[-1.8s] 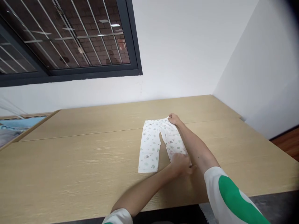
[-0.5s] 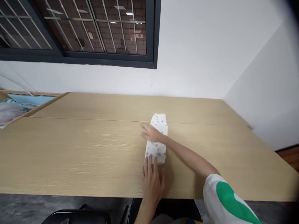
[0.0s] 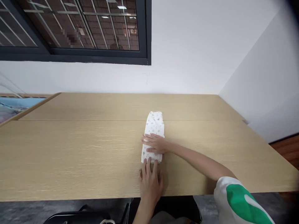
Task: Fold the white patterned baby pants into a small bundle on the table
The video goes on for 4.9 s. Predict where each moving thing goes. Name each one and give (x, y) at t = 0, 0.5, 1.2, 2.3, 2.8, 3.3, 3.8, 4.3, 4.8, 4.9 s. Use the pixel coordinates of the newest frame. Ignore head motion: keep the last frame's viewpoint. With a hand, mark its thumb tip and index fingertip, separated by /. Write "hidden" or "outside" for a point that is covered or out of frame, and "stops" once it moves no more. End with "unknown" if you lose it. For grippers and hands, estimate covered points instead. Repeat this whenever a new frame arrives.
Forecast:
white patterned baby pants: (154, 135) (154, 135) (156, 139) (178, 191) (165, 159) (167, 163) (167, 163) (167, 163) (172, 183) (173, 184)
left hand: (157, 171)/(156, 161) (157, 172)/(157, 162) (155, 170)/(154, 161) (157, 203)/(154, 200) (169, 182)/(166, 168) (170, 182)/(164, 169) (170, 183)/(166, 169) (171, 186)/(166, 170) (164, 200)/(166, 191) (167, 202)/(166, 193)
right hand: (147, 151)/(141, 142) (149, 121)/(147, 115) (157, 147)/(151, 146) (182, 174)/(175, 169) (166, 138)/(164, 137) (150, 177)/(143, 167) (155, 153)/(151, 143) (162, 147)/(158, 139) (184, 197)/(175, 188) (186, 193)/(176, 187)

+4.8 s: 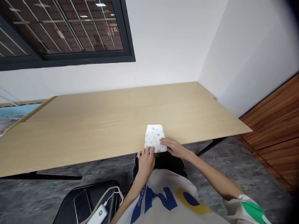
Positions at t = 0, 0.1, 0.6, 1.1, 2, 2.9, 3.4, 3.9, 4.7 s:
white patterned baby pants: (155, 138) (155, 138) (155, 132) (155, 132) (155, 129) (154, 130) (155, 130) (153, 113) (148, 106)
left hand: (153, 154)/(154, 148) (154, 153)/(154, 148) (155, 147)/(154, 140) (157, 143)/(154, 137) (156, 134)/(153, 125) (159, 138)/(148, 126) (154, 136)/(147, 125) (147, 117)/(144, 111) (154, 118)/(151, 113)
right hand: (166, 148)/(159, 144) (167, 146)/(160, 143) (163, 132)/(162, 133) (162, 128)/(163, 126) (153, 133)/(151, 125) (158, 133)/(156, 125) (162, 134)/(157, 125) (156, 110)/(158, 105) (141, 111)/(138, 110)

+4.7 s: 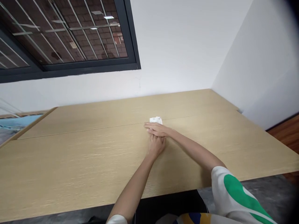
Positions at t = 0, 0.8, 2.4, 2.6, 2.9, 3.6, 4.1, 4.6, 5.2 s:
white patterned baby pants: (156, 122) (156, 125) hidden outside outside (168, 153) (162, 134) (159, 129) (160, 129)
left hand: (164, 138)/(160, 130) (158, 134)/(156, 128) unknown
right hand: (148, 130)/(144, 127) (158, 120)/(158, 113) unknown

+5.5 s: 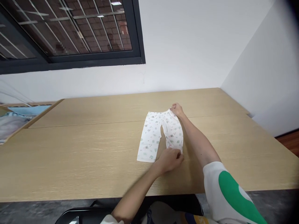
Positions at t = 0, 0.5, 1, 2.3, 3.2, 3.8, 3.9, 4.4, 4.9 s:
white patterned baby pants: (160, 129) (152, 137) (149, 139) (150, 136) (151, 139) (159, 163) (161, 169) (161, 158) (159, 155)
left hand: (181, 155)/(178, 162) (142, 157)/(143, 164) (141, 159)/(138, 159) (155, 172)/(152, 159) (154, 172)/(151, 161) (158, 207)/(166, 204) (161, 215)/(169, 211) (163, 182)/(161, 173) (165, 179)/(164, 167)
right hand: (170, 108)/(172, 106) (154, 108)/(155, 105) (145, 112)/(145, 110) (146, 120)/(144, 114) (154, 154)/(151, 151) (176, 200)/(170, 199) (178, 208)/(172, 207) (165, 145)/(161, 143) (155, 149)/(151, 141)

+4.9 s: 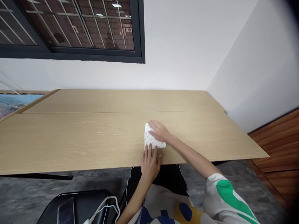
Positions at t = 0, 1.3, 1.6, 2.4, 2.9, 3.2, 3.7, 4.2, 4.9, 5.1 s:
white patterned baby pants: (154, 137) (155, 136) (155, 142) (158, 142) (159, 139) (158, 139) (158, 139) (158, 126) (149, 111) (149, 110)
left hand: (158, 156)/(157, 146) (158, 157)/(156, 147) (161, 165)/(156, 153) (151, 146)/(150, 146) (151, 141)/(152, 134) (152, 143)/(156, 134) (156, 146)/(156, 137) (151, 127)/(152, 125) (154, 120)/(151, 115) (155, 123)/(151, 116)
right hand: (151, 132)/(148, 126) (154, 125)/(152, 118) (162, 160)/(157, 144) (168, 141)/(168, 144) (165, 136)/(165, 131) (157, 144)/(155, 133) (163, 148)/(161, 136) (163, 126)/(162, 120) (148, 106)/(147, 104) (141, 117)/(138, 116)

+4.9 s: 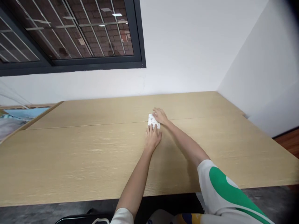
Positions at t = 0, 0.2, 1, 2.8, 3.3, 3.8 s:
white patterned baby pants: (154, 121) (154, 120) (154, 120) outside hidden outside
left hand: (160, 131)/(156, 125) (161, 134)/(156, 126) (160, 131)/(154, 124) outside outside (188, 175)/(193, 168)
right hand: (152, 115)/(151, 112) (144, 128)/(141, 127) (156, 112)/(156, 108) unknown

